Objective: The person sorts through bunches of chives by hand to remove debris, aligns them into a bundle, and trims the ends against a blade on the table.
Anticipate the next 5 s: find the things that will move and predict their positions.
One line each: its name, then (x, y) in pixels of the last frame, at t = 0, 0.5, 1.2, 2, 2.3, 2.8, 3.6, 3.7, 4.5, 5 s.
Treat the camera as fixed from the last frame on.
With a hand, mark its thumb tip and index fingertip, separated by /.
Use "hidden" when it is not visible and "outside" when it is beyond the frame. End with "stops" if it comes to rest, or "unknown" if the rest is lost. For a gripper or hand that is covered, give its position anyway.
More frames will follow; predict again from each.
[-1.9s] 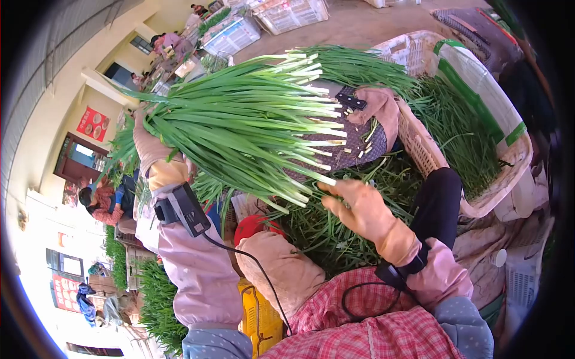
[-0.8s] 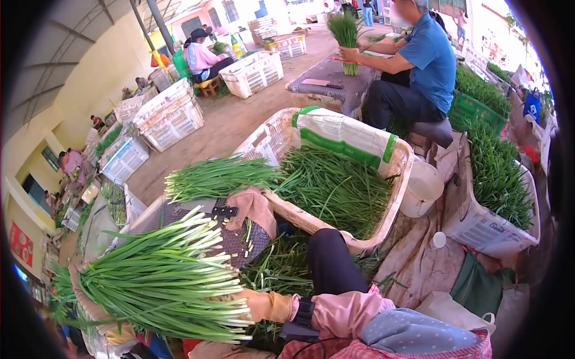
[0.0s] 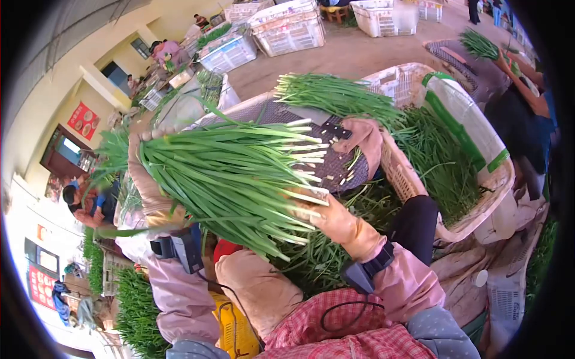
large bunch of chives: (220, 175) (216, 193) (195, 190) (201, 194) (206, 189) (222, 187) (221, 194) (216, 196) (208, 207) (215, 208)
left hand: (135, 136)/(143, 143) (136, 153)/(143, 166) (117, 167)/(126, 171) (124, 179)/(136, 165) (128, 172)/(140, 173) (137, 158)/(150, 162) (149, 154)/(161, 156) (137, 161)/(152, 159) (134, 171)/(139, 174) (118, 178)/(124, 186)
right hand: (295, 211)/(285, 192) (282, 188)/(275, 182) (306, 227)/(311, 214) (285, 232)/(276, 229) (279, 235)/(272, 232) (269, 214)/(266, 216) (320, 234)/(320, 226) (313, 201)/(316, 181) (321, 223)/(322, 210) (329, 194)/(326, 188)

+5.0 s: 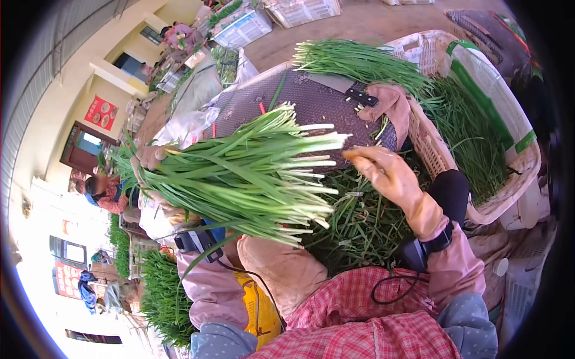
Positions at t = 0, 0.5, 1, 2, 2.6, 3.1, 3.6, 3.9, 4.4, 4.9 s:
large bunch of chives: (234, 184) (238, 188) (249, 195) (228, 217) (215, 229) (234, 205) (226, 182) (226, 167) (236, 154) (234, 162)
left hand: (129, 163)/(137, 170) (123, 178)/(124, 179) (131, 158)/(144, 158) (117, 197)/(124, 196) (103, 219)/(110, 216) (129, 199)/(133, 194) (136, 147)/(143, 153) (136, 137)/(150, 142) (153, 118)/(165, 118) (148, 135)/(171, 125)
right hand: (356, 166)/(352, 159) (327, 163)/(318, 131) (335, 174)/(336, 171) (368, 165)/(369, 163) (371, 223)/(370, 217) (327, 224)/(312, 215) (337, 153)/(347, 121) (362, 205)/(370, 179) (397, 127)/(395, 119) (381, 123)/(390, 112)

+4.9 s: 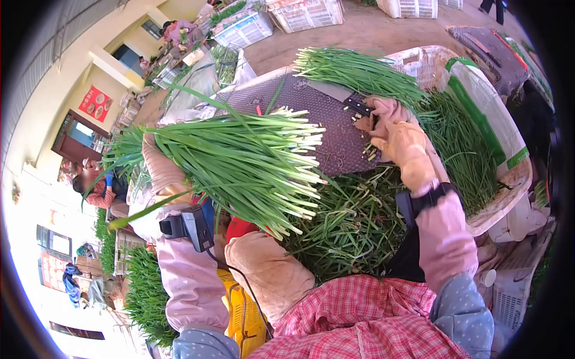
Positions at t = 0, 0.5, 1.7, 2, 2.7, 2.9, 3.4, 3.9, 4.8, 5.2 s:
large bunch of chives: (229, 163) (229, 167) (224, 191) (214, 194) (217, 177) (216, 173) (221, 165) (234, 165) (233, 173) (215, 167)
pink cloth: (388, 114) (384, 125) stops
left hand: (145, 130)/(168, 121) (144, 126)/(158, 132) (151, 148)/(162, 155) (142, 153)/(152, 159) (160, 112)/(171, 118) (151, 111)/(162, 116) (145, 124)/(162, 118) (166, 131)/(164, 119) (159, 125)/(174, 126) (140, 132)/(151, 131)
right hand: (378, 134)/(387, 124) (295, 174)/(299, 166) (315, 175)/(305, 168) (379, 218)/(378, 207) (293, 177)/(291, 180) (325, 201)/(323, 197) (305, 197)/(305, 182) (308, 200)/(293, 188) (309, 166)/(298, 164) (357, 231)/(358, 222)

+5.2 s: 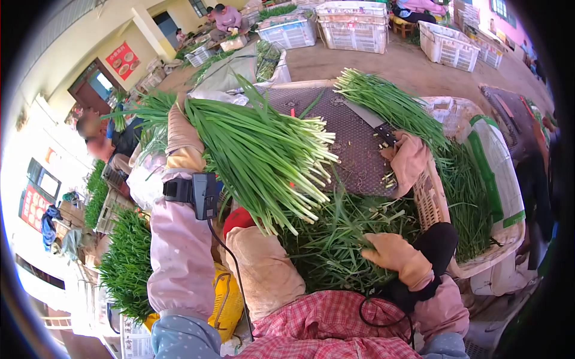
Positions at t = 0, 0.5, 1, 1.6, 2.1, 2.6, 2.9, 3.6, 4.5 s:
large bunch of chives: (247, 153) (252, 157) (249, 155) (248, 158) (250, 170) (257, 190) (243, 202) (232, 217) (180, 239)
left hand: (183, 95)/(194, 97) (162, 78)/(180, 81) (165, 80)/(176, 88) (171, 86)/(188, 94) (172, 113)/(182, 123) (168, 133)/(180, 141) (157, 153)/(169, 155) (142, 179)/(151, 178) (120, 219)/(125, 218)
right hand: (363, 248)/(365, 240) (399, 136)/(383, 127) (345, 236)/(335, 232) (303, 192)/(305, 188) (371, 232)/(370, 223) (320, 190)/(320, 174) (342, 209)/(340, 205) (341, 200)/(334, 178) (364, 209)/(361, 202)

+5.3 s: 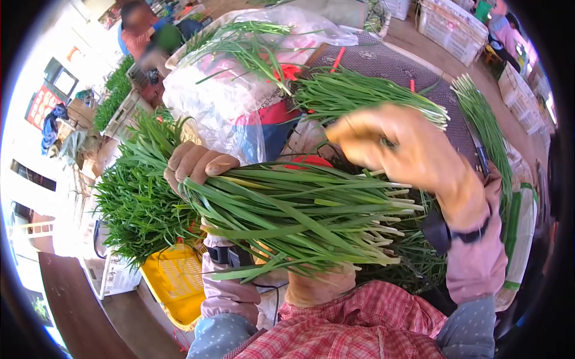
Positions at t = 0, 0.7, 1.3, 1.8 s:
large bunch of chives: (283, 214) (377, 233) (354, 211) (350, 222)
left hand: (168, 166)/(171, 169) (263, 180)/(295, 170) (261, 172)/(253, 178) (227, 190)/(236, 202)
right hand: (347, 150)/(338, 135) (438, 179)/(420, 162) (486, 212)/(481, 195) (423, 219)/(411, 219)

